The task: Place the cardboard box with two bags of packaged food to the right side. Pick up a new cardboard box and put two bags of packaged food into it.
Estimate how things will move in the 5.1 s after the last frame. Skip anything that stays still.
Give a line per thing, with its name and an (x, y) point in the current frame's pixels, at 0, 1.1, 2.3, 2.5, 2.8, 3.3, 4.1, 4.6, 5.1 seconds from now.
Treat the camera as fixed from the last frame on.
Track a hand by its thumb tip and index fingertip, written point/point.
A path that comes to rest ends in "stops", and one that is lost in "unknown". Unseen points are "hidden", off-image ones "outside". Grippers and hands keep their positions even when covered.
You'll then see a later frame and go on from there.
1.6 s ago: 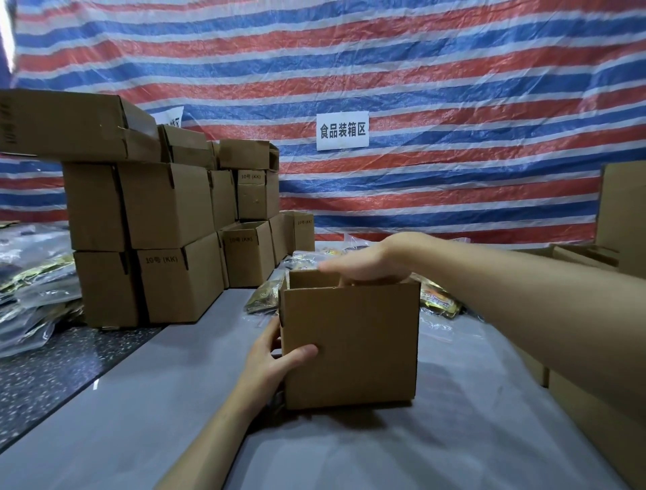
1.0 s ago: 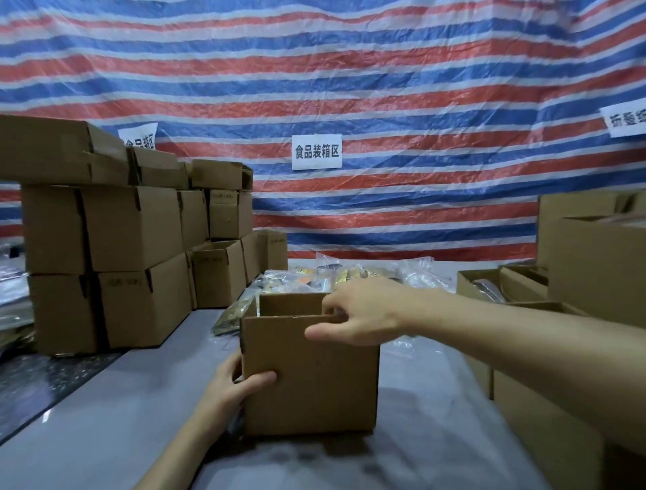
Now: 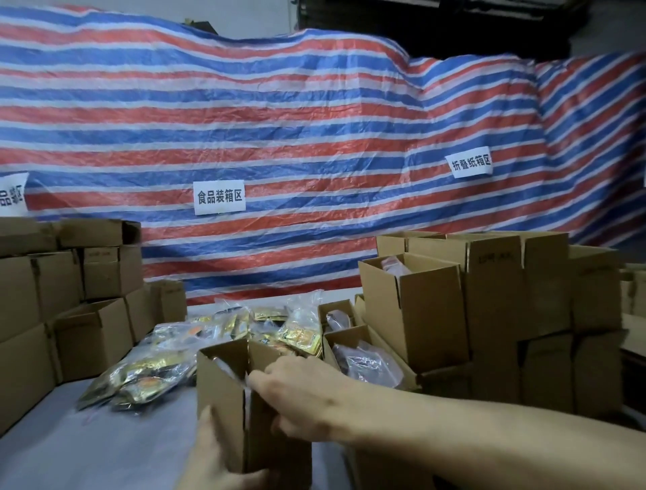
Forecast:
open brown cardboard box: (252, 414) (344, 214) (368, 256) (370, 256) (373, 256) (375, 254) hidden hidden hidden
left hand: (259, 458)/(226, 390) (323, 259)/(326, 262) (357, 303)/(358, 310) (360, 303)/(357, 305) (361, 305)/(361, 310) (352, 300)/(349, 298) (184, 282)/(181, 289) (89, 355)/(81, 342) (103, 327)/(90, 307)
right hand: (279, 400)/(267, 385) (359, 211)/(359, 198) (377, 257)/(375, 248) (378, 258)/(378, 250) (385, 249)/(378, 245) (390, 232)/(384, 243) (193, 252)/(194, 257) (129, 311)/(120, 309) (158, 307)/(151, 312)

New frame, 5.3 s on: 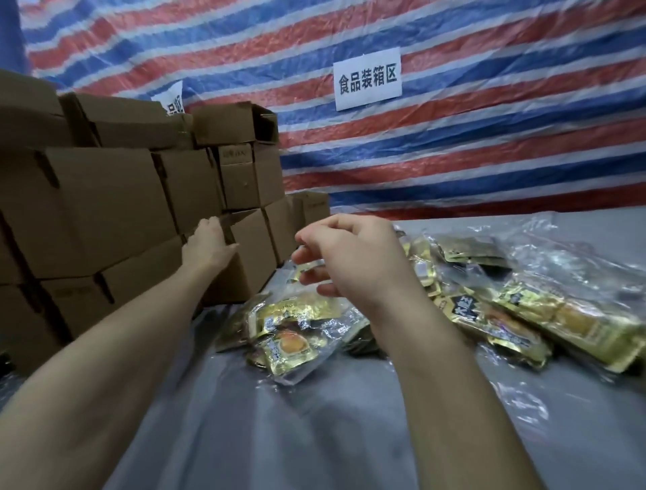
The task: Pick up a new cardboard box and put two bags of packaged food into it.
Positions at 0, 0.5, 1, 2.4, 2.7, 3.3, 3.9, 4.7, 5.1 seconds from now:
open brown cardboard box: (240, 257) (248, 246) (314, 363) (343, 353) (357, 361) (366, 367) (396, 373) (377, 382) (392, 371)
clear zip bag of gold food packets: (491, 325) (491, 325) (491, 325) (458, 310) (476, 315) (481, 237) (441, 134) (254, 282) (328, 358)
left hand: (237, 244)/(218, 228) (217, 213)/(206, 214) (132, 343)/(110, 345) outside/(249, 381) outside/(276, 390) outside/(284, 397) outside/(294, 395) outside/(295, 400) outside/(291, 392)
right hand: (302, 233)/(293, 247) (318, 214)/(308, 227) (300, 239)/(330, 252) (474, 360)/(470, 362) (487, 284)/(473, 282) (559, 112)/(531, 100) outside (214, 196)/(211, 157) (357, 286)/(287, 236)

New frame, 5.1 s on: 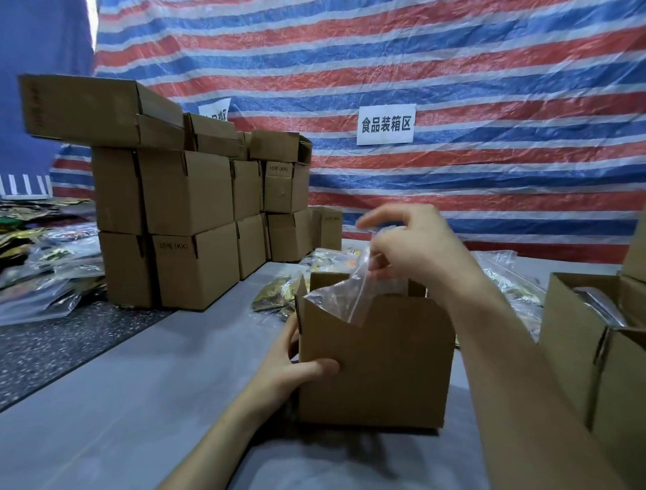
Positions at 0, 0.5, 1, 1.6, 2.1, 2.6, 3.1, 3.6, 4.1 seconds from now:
open brown cardboard box: (376, 354) (375, 352) (384, 359) (380, 362) (374, 360) (372, 359) (357, 339) (350, 338) (344, 338)
clear zip bag of gold food packets: (355, 288) (365, 269) (364, 274) (356, 288) (334, 297) (369, 295) (397, 293) stops
clear zip bag of gold food packets: (504, 326) (504, 326) (504, 326) (504, 326) (504, 326) (504, 326) (503, 339) (448, 359) (451, 355)
left hand: (338, 370)/(324, 316) (338, 371)/(325, 322) (339, 383)/(324, 319) (337, 386)/(321, 319) (335, 383)/(328, 322) (336, 380)/(323, 321) (329, 365)/(306, 306) (323, 359)/(305, 309) (317, 352)/(306, 312)
right hand: (380, 245)/(355, 220) (370, 236)/(374, 244) (376, 236)/(375, 244) (370, 284)/(372, 271) (339, 262)/(340, 310) (336, 243)/(336, 284) (456, 334)/(450, 309) (440, 335)/(452, 335) (453, 319)/(481, 329)

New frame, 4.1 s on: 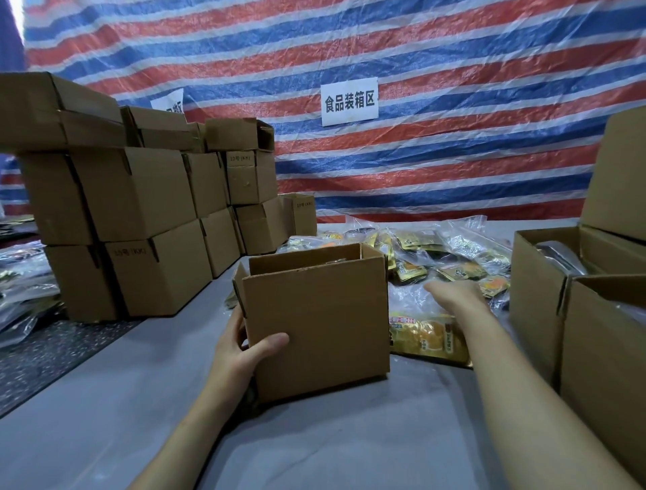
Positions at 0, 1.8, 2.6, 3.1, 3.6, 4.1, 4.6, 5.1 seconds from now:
open brown cardboard box: (315, 323) hidden hidden (370, 350) (370, 354) (367, 353) (362, 354) (367, 350)
clear zip bag of gold food packets: (426, 325) hidden hidden (356, 261) (348, 258) (367, 272) (362, 299) hidden

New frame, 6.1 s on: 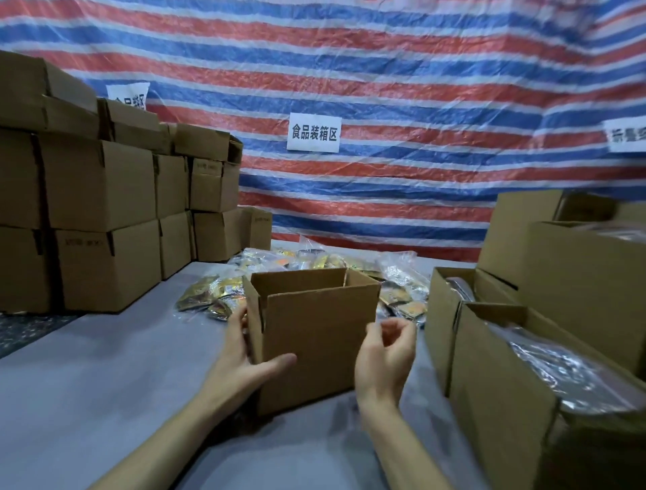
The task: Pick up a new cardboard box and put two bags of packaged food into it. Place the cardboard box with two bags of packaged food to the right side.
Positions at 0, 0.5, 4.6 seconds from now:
open brown cardboard box: (311, 338) (301, 340) (483, 242)
left hand: (299, 358)/(258, 298) (320, 393)/(297, 315) (414, 273)/(404, 276)
right hand: (372, 323)/(378, 322) (350, 344)/(335, 350) (400, 329)/(397, 329)

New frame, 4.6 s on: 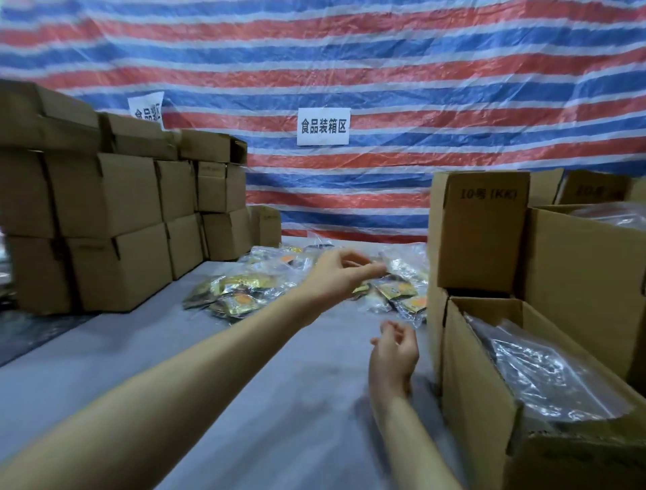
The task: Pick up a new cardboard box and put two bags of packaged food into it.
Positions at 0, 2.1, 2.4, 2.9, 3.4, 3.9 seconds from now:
open brown cardboard box: (45, 118) (220, 254) (284, 311) (238, 340) (200, 320) (226, 327)
left hand: (390, 267)/(382, 270) (199, 300)/(219, 261) (238, 375)/(248, 340) (201, 370)/(198, 313) (185, 342)/(147, 300) (199, 349)/(183, 311)
right hand: (387, 325)/(384, 325) (328, 273)/(302, 290) (347, 303)/(321, 308) (296, 379)/(282, 314) (296, 351)/(279, 351) (346, 311)/(351, 298)

